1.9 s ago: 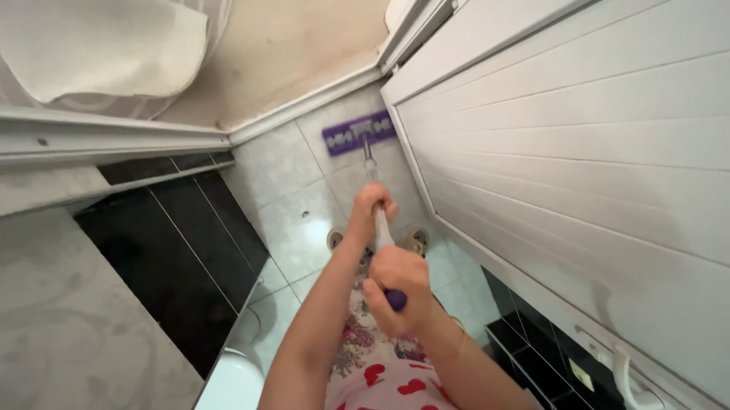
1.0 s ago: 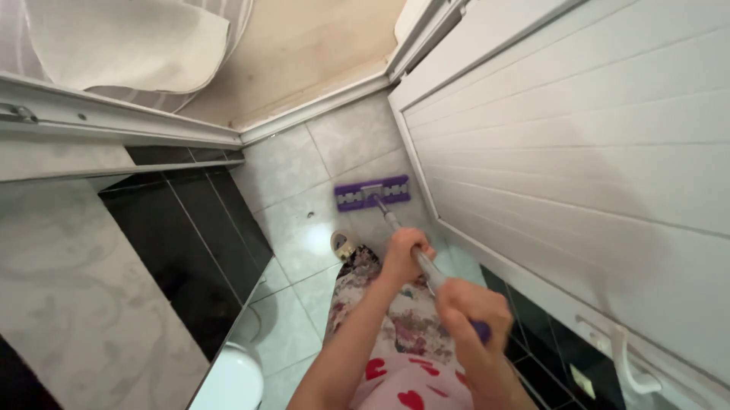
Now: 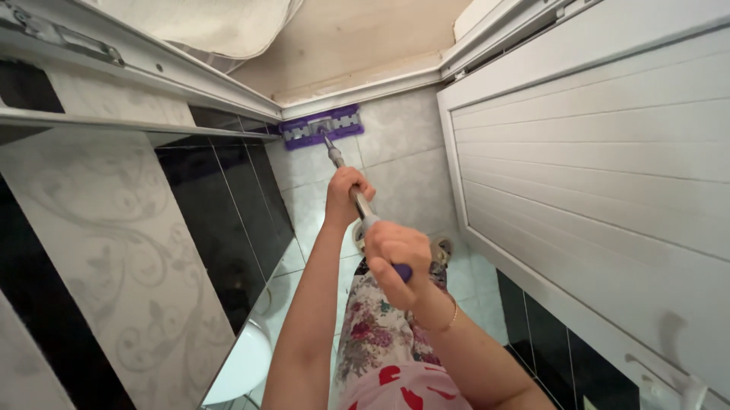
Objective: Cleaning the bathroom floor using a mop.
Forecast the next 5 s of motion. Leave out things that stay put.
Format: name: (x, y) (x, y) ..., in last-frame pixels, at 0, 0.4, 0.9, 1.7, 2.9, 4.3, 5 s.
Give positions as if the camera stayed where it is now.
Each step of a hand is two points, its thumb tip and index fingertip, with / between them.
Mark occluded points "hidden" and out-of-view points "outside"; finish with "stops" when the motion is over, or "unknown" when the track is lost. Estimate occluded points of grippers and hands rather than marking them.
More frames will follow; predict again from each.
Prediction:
purple flat mop with metal handle: (326, 136) (337, 128) (424, 103) (474, 138) (474, 304) (413, 238) (413, 295)
left hand: (368, 189)/(359, 188) (354, 178)/(340, 184) (426, 178)/(413, 183) (458, 214)/(453, 215) (492, 333)/(489, 328) (428, 251)/(429, 252) (447, 307)/(456, 303)
right hand: (370, 256)/(386, 265) (320, 275)/(324, 276) (411, 270)/(440, 274) (468, 310)/(489, 319) outside (463, 342)/(456, 349) outside

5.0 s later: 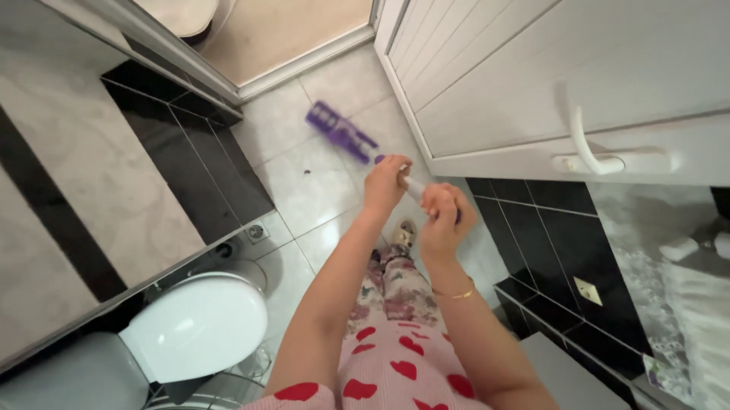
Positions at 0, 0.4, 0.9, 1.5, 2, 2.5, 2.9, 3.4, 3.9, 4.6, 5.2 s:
purple flat mop with metal handle: (350, 139) (365, 93) (323, 120) (266, 140) (246, 135) (281, 164) (299, 168) (341, 151) (381, 150) (394, 208) (525, 279)
white paneled door: (536, 80) (536, 80) (536, 80) (536, 80) (536, 80) (536, 80) (536, 80) (536, 80) (536, 80) (536, 80) (480, 75)
left hand: (400, 173)/(406, 165) (413, 152)/(414, 144) (402, 168)/(393, 158) (331, 153)/(327, 157) (319, 144)/(318, 150) (359, 162)/(351, 159) (373, 173)/(357, 165) (415, 170)/(398, 152) (449, 189)/(441, 171) (418, 249)/(423, 233) (553, 188)/(586, 152)
right hand: (444, 194)/(434, 209) (446, 166)/(436, 181) (446, 163)/(438, 181) (334, 171)/(347, 185) (340, 161)/(340, 177) (395, 157)/(393, 164) (398, 168)/(411, 180) (442, 161)/(459, 169) (505, 177)/(499, 191) (469, 249)/(463, 268) (595, 300)/(572, 312)

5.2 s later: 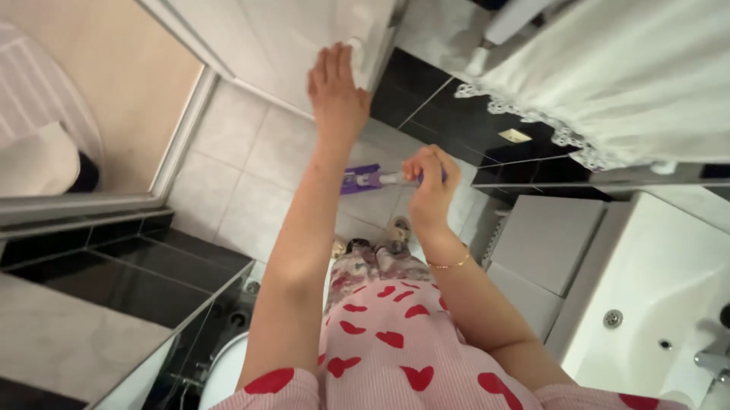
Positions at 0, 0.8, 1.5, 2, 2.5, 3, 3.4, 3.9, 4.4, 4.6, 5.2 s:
purple flat mop with metal handle: (367, 179) (401, 190) (373, 163) (269, 71) (221, 12) (226, 18) (228, 47) (222, 81) (203, 25) (195, 14) (215, 21)
white paneled door: (291, 40) (201, 70) (72, 138) stops
left hand: (360, 90)/(346, 47) (328, 164)/(266, 153) (375, 158)/(334, 130) (324, 99)/(332, 85) (282, 60)/(279, 52) (287, 78)/(279, 76) (295, 90)/(286, 90) (295, 115)/(289, 116) (285, 73)/(278, 70) (282, 63)/(274, 60) (277, 57)/(278, 53)
right hand: (426, 153)/(420, 175) (440, 135)/(435, 157) (390, 89)/(405, 111) (337, 50)/(345, 68) (249, 29)/(256, 37) (248, 44)/(255, 59) (269, 25)/(280, 48) (277, 68)/(291, 86) (252, 26)/(266, 52) (247, 17)/(260, 42) outside/(252, 2)

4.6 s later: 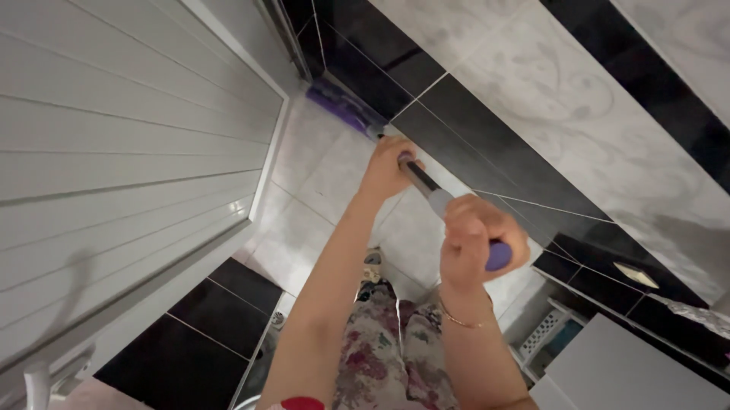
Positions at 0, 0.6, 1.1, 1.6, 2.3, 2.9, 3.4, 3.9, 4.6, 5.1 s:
purple flat mop with metal handle: (350, 115) (358, 106) (349, 143) (359, 157) (357, 110) (357, 119) (355, 142) (345, 159) (345, 136) (337, 123)
left hand: (417, 162)/(409, 158) (399, 133)/(401, 127) (389, 154)/(390, 150) (416, 182)/(409, 180) (403, 151)/(404, 144) (402, 168)/(395, 167) (404, 188)/(395, 186) (399, 191)/(390, 195) (410, 189)/(402, 190) (384, 179)/(377, 178)
right hand: (476, 220)/(470, 237) (449, 128)/(455, 153) (444, 143)/(457, 170) (483, 222)/(479, 244) (440, 181)/(446, 194) (420, 228)/(433, 240) (423, 259)/(446, 268) (427, 294)/(454, 303) (439, 287)/(446, 300) (386, 276)/(400, 289)

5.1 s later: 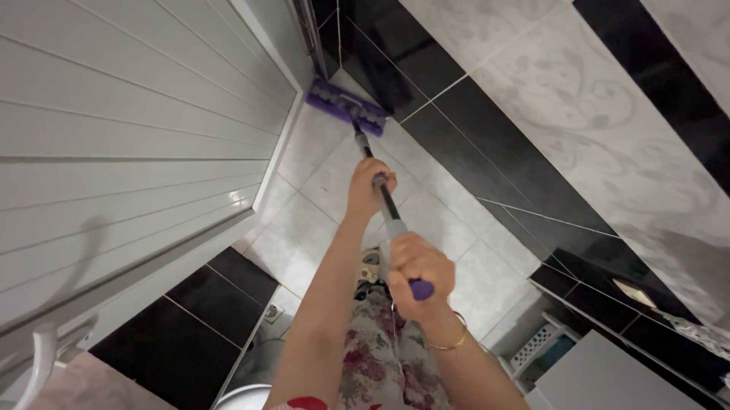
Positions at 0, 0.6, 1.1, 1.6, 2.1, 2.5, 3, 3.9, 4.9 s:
purple flat mop with metal handle: (354, 116) (340, 122) (348, 184) (324, 179) (314, 135) (325, 124) (348, 141) (360, 126) (371, 120)
left hand: (392, 177)/(385, 175) (380, 187)/(373, 185) (394, 226)/(383, 222) (395, 209)/(377, 220) (374, 161)/(356, 168) (390, 155)/(374, 158) (416, 176)/(401, 176) (418, 172)/(405, 173) (406, 171)/(392, 169)
right hand: (393, 268)/(406, 282) (373, 278)/(386, 290) (398, 321)/(415, 328) (430, 347)/(438, 348) (403, 255)/(411, 262) (433, 214)/(440, 233) (474, 256)/(481, 268) (480, 236)/(482, 258) (434, 229)/(447, 244)

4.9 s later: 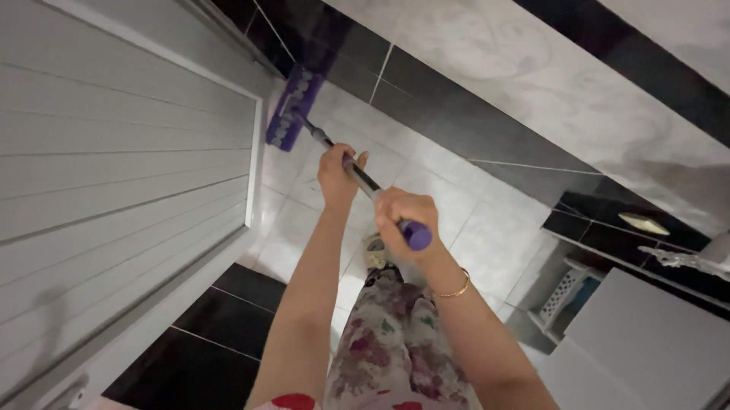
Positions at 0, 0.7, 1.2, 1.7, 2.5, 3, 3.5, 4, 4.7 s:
purple flat mop with metal handle: (301, 117) (422, 179) (487, 237) (510, 283) (433, 147) (478, 163) (564, 220) (638, 275) (664, 319)
left hand: (365, 155)/(349, 158) (460, 223)/(451, 222) (514, 282)/(506, 281) (525, 304)/(524, 300) (399, 185)/(401, 185) (423, 189)/(420, 184) (498, 229)/(494, 226) (559, 279)/(554, 273) (581, 324)/(586, 322)
right hand: (378, 218)/(396, 230) (527, 302)/(537, 326) (613, 387)/(611, 409) (625, 394)/outside (425, 292)/(445, 296) (462, 265)/(475, 281) (579, 328)/(587, 343) (655, 403)/outside outside

